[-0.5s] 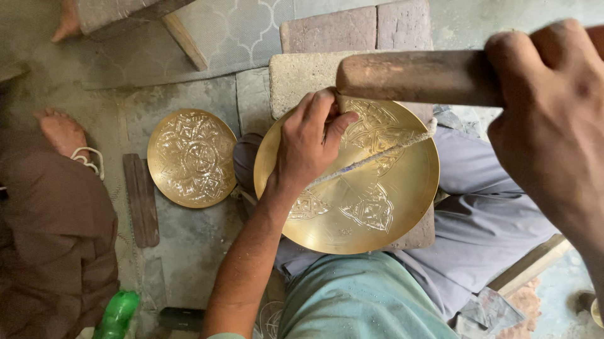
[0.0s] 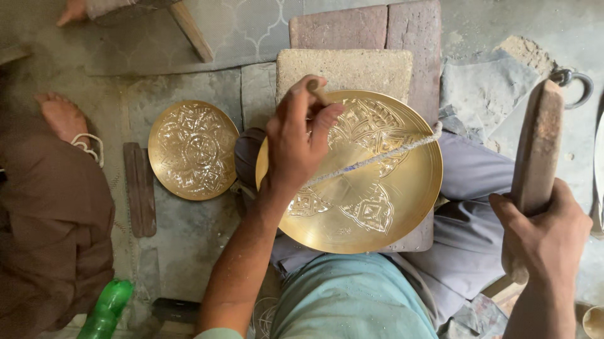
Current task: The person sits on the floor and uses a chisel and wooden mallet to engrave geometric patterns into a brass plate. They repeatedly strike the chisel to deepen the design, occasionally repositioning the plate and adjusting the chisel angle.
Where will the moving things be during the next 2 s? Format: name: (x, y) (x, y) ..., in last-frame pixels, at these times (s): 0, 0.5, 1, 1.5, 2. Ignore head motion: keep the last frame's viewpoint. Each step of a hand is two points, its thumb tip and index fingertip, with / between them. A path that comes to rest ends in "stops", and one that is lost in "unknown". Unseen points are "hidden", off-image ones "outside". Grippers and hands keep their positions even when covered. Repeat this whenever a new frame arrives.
wooden mallet: (534, 174) (554, 59) (476, 43) (487, 113) (544, 183)
small metal chisel: (319, 95) (330, 91) (346, 87) (344, 98) (369, 113)
left hand: (337, 105)/(320, 80) (348, 101)/(328, 76) (356, 102)/(343, 74) (353, 105)/(346, 87) (377, 126)/(369, 92)
right hand: (501, 196)/(533, 195) (511, 109)/(526, 115) (496, 79)/(504, 35) (529, 149)/(535, 125) (499, 207)/(532, 199)

